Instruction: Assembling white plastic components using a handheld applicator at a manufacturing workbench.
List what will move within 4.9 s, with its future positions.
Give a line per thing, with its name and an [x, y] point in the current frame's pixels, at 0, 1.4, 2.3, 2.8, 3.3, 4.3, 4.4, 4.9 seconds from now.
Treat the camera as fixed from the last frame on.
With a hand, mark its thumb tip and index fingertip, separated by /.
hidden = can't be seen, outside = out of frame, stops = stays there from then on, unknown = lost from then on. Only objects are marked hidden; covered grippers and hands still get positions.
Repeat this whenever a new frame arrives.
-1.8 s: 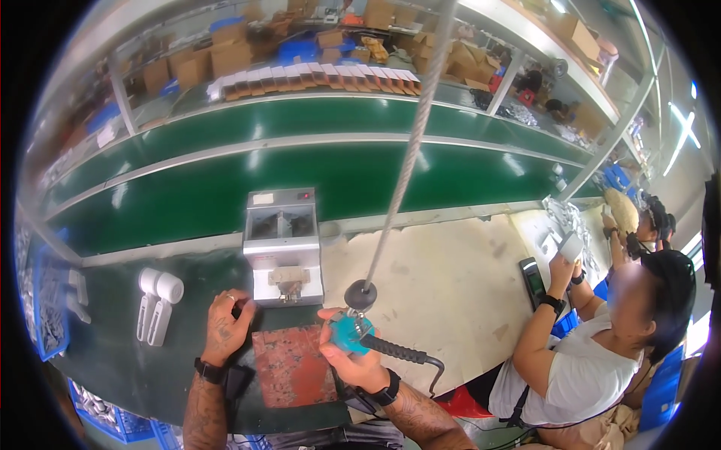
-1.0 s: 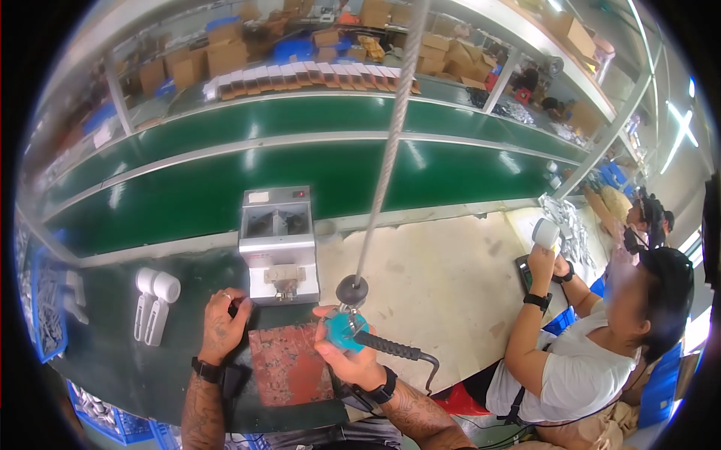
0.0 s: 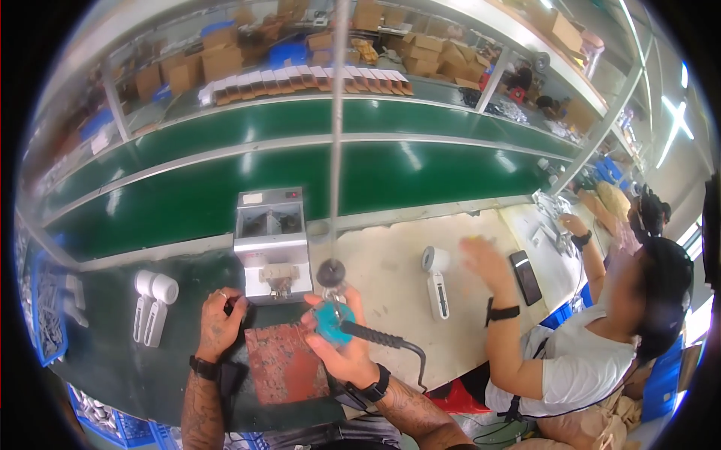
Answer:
teal electric screwdriver: [332, 321] [438, 348] [344, 334] [341, 335] [342, 337] [297, 235] [293, 234] [331, 295]
white plastic handheld fan body: [436, 279] [345, 337] [309, 359] [303, 361] [304, 362] [288, 345] stops
left hand: [241, 301]/[238, 298] [341, 348]/[335, 332] [320, 365]/[316, 344] [318, 365]/[307, 350] [321, 365]/[306, 353] [313, 354]/[308, 330] [313, 354]/[308, 331] [310, 353]/[302, 331]
right hand: [307, 334]/[312, 299] [407, 361]/[408, 321] [333, 347]/[322, 298] [331, 347]/[319, 300] [326, 352]/[315, 301] [271, 235]/[271, 238] [269, 238]/[268, 241] [303, 305]/[307, 278]

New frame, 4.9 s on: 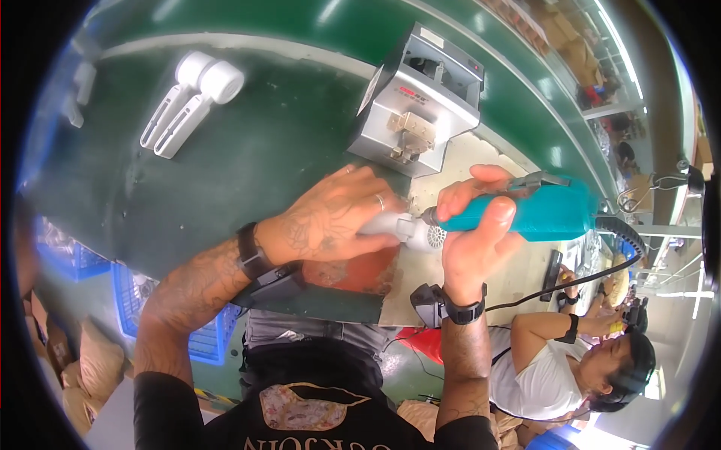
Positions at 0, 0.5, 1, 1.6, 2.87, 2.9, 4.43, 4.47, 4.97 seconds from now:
teal electric screwdriver: [522, 210] [511, 206] [516, 125] [527, 234] [541, 301] [541, 292] [459, 208] stops
white plastic handheld fan body: [401, 228] [401, 227] [390, 223] [402, 225] [269, 137] [249, 120] [218, 118] stops
left hand: [389, 241]/[397, 212] [389, 239]/[396, 213] [389, 237]/[398, 209] [385, 229]/[396, 211] [242, 165]/[248, 138] [229, 159]/[235, 130] [320, 115]/[318, 123] stops
right hand: [503, 206]/[476, 168] [488, 199]/[461, 191] [494, 100]/[466, 95] [520, 234]/[480, 189] [550, 312]/[523, 266] [545, 302]/[520, 259] [427, 214]/[449, 184] stops

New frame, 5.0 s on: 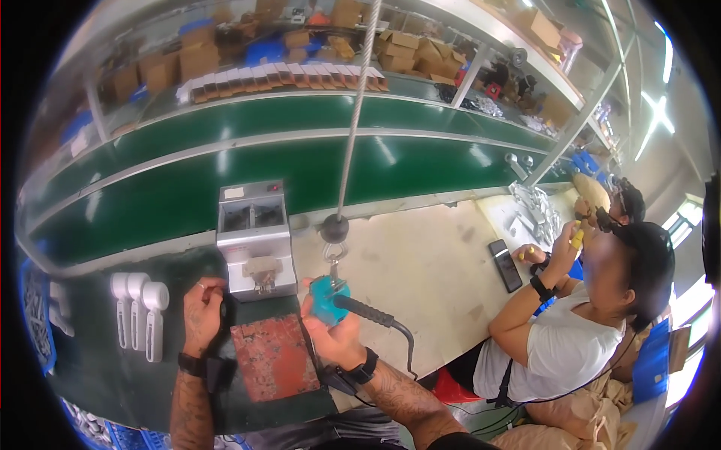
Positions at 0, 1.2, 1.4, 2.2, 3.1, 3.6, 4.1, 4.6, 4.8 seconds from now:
teal electric screwdriver: [328, 300] [326, 308] [323, 311] [325, 311] [324, 311] [323, 317] [328, 318] [333, 316] [335, 314]
right hand: [304, 320]/[312, 287] [299, 326]/[306, 290] [296, 328]/[303, 291] [297, 329]/[304, 291] [297, 326]/[302, 286] [297, 334]/[299, 291] [297, 337]/[303, 295] [300, 336]/[306, 294] [303, 335]/[308, 294]

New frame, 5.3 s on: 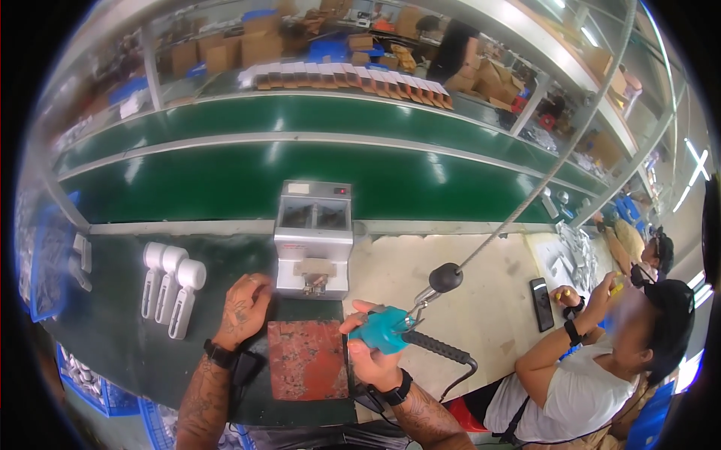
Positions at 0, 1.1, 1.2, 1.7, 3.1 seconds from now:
teal electric screwdriver: [383, 330] [352, 328] [353, 329] [352, 330] [408, 322]
right hand: [346, 345]/[361, 304] [331, 342]/[344, 305] [331, 342]/[339, 315] [331, 344]/[348, 304] [371, 338]/[384, 298]

